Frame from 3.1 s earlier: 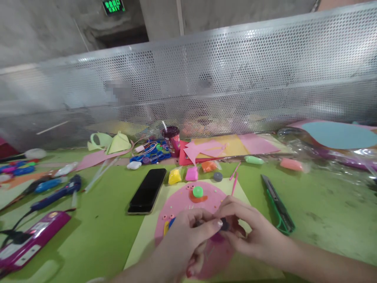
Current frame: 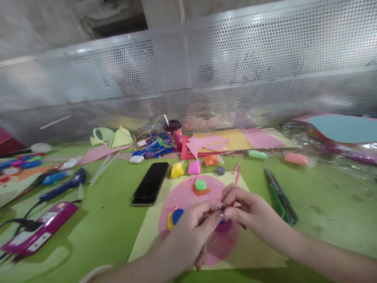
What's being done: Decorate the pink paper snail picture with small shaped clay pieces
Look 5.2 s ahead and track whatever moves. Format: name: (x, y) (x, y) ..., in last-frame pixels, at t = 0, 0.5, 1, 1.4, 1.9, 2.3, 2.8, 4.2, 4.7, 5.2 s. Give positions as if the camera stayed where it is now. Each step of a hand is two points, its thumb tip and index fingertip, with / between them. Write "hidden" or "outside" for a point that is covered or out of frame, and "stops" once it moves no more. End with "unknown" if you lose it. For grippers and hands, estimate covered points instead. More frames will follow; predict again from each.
small dark gray clay piece: (223, 211) (223, 208) (220, 207) (218, 204) (218, 207) (220, 211) (219, 206) (221, 210) (225, 214) (224, 214)
dark gray clay lump: hidden hidden hidden (196, 209) (196, 211) (198, 214) (199, 210) (200, 214) stops
left hand: (223, 211)/(222, 221) (222, 207)/(217, 219) (219, 204)/(217, 212) (215, 201)/(215, 204) (217, 205)/(215, 211) (220, 210)/(217, 214) (223, 206)/(212, 209) (225, 211)/(218, 219) (226, 216)/(216, 220) (224, 214)/(217, 221)
right hand: (221, 210)/(228, 213) (223, 216)/(219, 206) (222, 214)/(215, 207) (222, 207)/(221, 209) (220, 207)/(220, 213) (221, 208)/(223, 216) (246, 176)/(238, 179) unknown

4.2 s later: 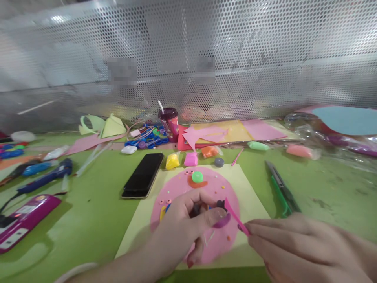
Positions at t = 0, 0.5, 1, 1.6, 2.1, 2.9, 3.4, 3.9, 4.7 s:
small dark gray clay piece: (221, 205) (225, 209) stops
dark gray clay lump: (197, 210) (197, 212) (197, 212) (197, 214) (197, 215) (196, 213) (198, 216) stops
pink plastic sculpting tool: hidden hidden hidden (236, 218) (234, 217) (266, 214) (267, 215) (269, 217) (266, 213)
left hand: (226, 207)/(217, 215) (227, 212)/(215, 216) (225, 210)/(215, 216) (230, 213)/(215, 217) (229, 213)/(216, 219) (226, 212)/(217, 218) (226, 215)/(222, 220) (225, 217)/(224, 221) (226, 215)/(222, 220)

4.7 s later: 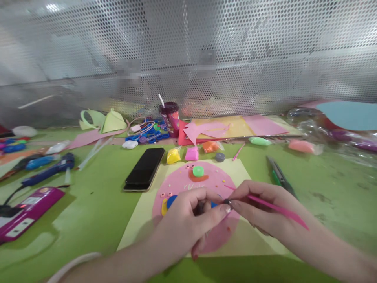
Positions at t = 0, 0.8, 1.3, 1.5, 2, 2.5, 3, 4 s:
small dark gray clay piece: (227, 204) (228, 204) (228, 207) (226, 207) (226, 202) (227, 206) (226, 203) (234, 215)
pink plastic sculpting tool: (268, 204) (265, 202) (262, 202) (262, 204) (267, 203) (264, 205) (274, 206) (257, 188)
left hand: (227, 207)/(223, 212) (225, 199)/(221, 209) (223, 198)/(218, 208) (223, 198)/(217, 209) (224, 198)/(221, 208) (226, 204)/(220, 212) (226, 204)/(222, 212) (235, 216)/(232, 222)
right hand: (228, 201)/(230, 212) (228, 198)/(233, 213) (229, 200)/(236, 216) (226, 202)/(233, 218) (237, 196)/(230, 202) (227, 201)/(229, 211) (254, 186)/(235, 195) (250, 185)/(243, 192)

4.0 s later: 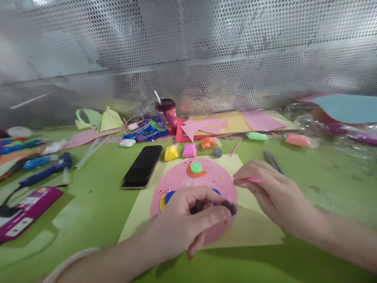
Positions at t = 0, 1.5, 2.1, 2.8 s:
pink plastic sculpting tool: (252, 181) (231, 204) (232, 194) (231, 194)
left hand: (231, 208)/(229, 214) (230, 212)/(229, 218) (230, 207)/(225, 212) (230, 206)/(220, 212)
right hand: (246, 178)/(239, 185) (238, 195)/(218, 197) (244, 189)/(224, 191) (242, 187)/(226, 189)

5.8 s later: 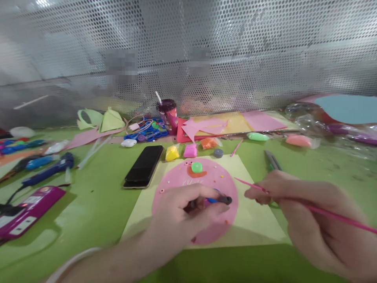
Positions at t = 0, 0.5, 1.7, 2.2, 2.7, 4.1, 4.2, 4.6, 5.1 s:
small dark gray clay piece: (226, 200) (222, 194) (221, 191) (221, 191) (223, 192) (222, 195) (223, 196) (224, 199) (224, 200)
dark gray clay lump: (193, 204) (192, 200) (191, 197) (191, 196) (192, 198) (193, 193) (194, 193) (196, 194) (197, 195)
pink plastic sculpting tool: (306, 206) (302, 192) (280, 234) (298, 226) (261, 198) (252, 192) (251, 192) (250, 190) (250, 197)
left hand: (224, 206)/(225, 206) (223, 196)/(221, 203) (223, 192)/(221, 200) (223, 190)/(221, 199) (224, 193)/(222, 204) (218, 187)/(213, 198) (219, 188)/(216, 198) (224, 190)/(218, 201) (224, 194)/(219, 204)
right hand: (267, 196)/(250, 201) (265, 191)/(257, 187) (265, 223)/(247, 224) (266, 207)/(243, 201) (242, 193)/(227, 186) (224, 192)/(228, 204) (224, 193)/(227, 205) (230, 193)/(225, 195) (234, 202)/(221, 198)

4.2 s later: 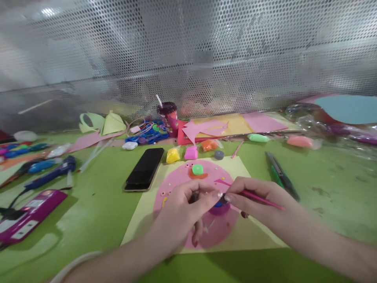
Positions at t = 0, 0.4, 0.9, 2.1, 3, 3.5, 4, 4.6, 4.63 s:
pink plastic sculpting tool: (252, 194) (251, 192) (252, 199) (256, 204) (256, 208) stops
left hand: (220, 190)/(217, 200) (225, 193)/(219, 204) (225, 196)/(221, 206) (220, 191)/(215, 202) (223, 195)/(222, 202) (223, 194)/(220, 203) (225, 196)/(224, 203) stops
right hand: (225, 196)/(228, 207) (232, 196)/(226, 198) (236, 204)/(223, 201) (236, 206)/(229, 194) (240, 204)/(227, 198) (240, 207)/(226, 201) (239, 209)/(226, 201) (238, 206)/(225, 197) (238, 206)/(225, 197)

